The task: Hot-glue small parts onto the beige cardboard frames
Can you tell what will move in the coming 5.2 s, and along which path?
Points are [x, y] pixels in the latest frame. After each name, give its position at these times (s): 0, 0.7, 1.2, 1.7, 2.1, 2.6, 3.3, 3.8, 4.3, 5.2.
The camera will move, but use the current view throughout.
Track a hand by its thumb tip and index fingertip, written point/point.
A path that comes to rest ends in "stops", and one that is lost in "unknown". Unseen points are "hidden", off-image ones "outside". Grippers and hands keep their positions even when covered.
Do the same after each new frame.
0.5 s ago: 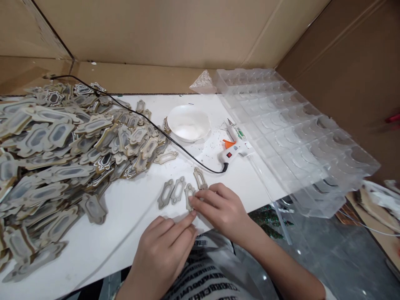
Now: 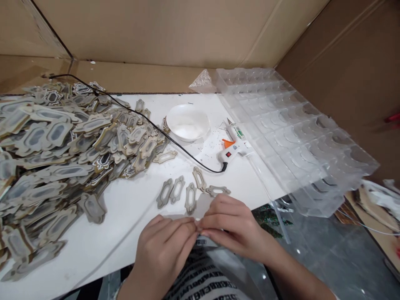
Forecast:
beige cardboard frame: [199, 178] [199, 178] [202, 182] [197, 183] [196, 184] [197, 184] [194, 182] [189, 181] [183, 179] [180, 179]
beige cardboard frame: [191, 198] [190, 195] [191, 196] [190, 196] [189, 197] [188, 193] [184, 193] [186, 200] stops
left hand: [193, 226]/[198, 230] [201, 207]/[203, 193] [200, 210]/[204, 194] [199, 212]/[204, 197] [199, 212]/[204, 197] [198, 209]/[199, 188] [196, 206]/[195, 187] [190, 204]/[189, 186] [187, 203]/[183, 183] [186, 204]/[182, 184]
right hand: [204, 233]/[198, 228] [222, 190]/[217, 190] [211, 187]/[205, 184] [205, 188]/[202, 187] [205, 190]/[200, 187] [198, 127]/[198, 124] [194, 119]/[190, 121] [191, 116]/[187, 119] [191, 116]/[186, 118] [196, 120]/[189, 119]

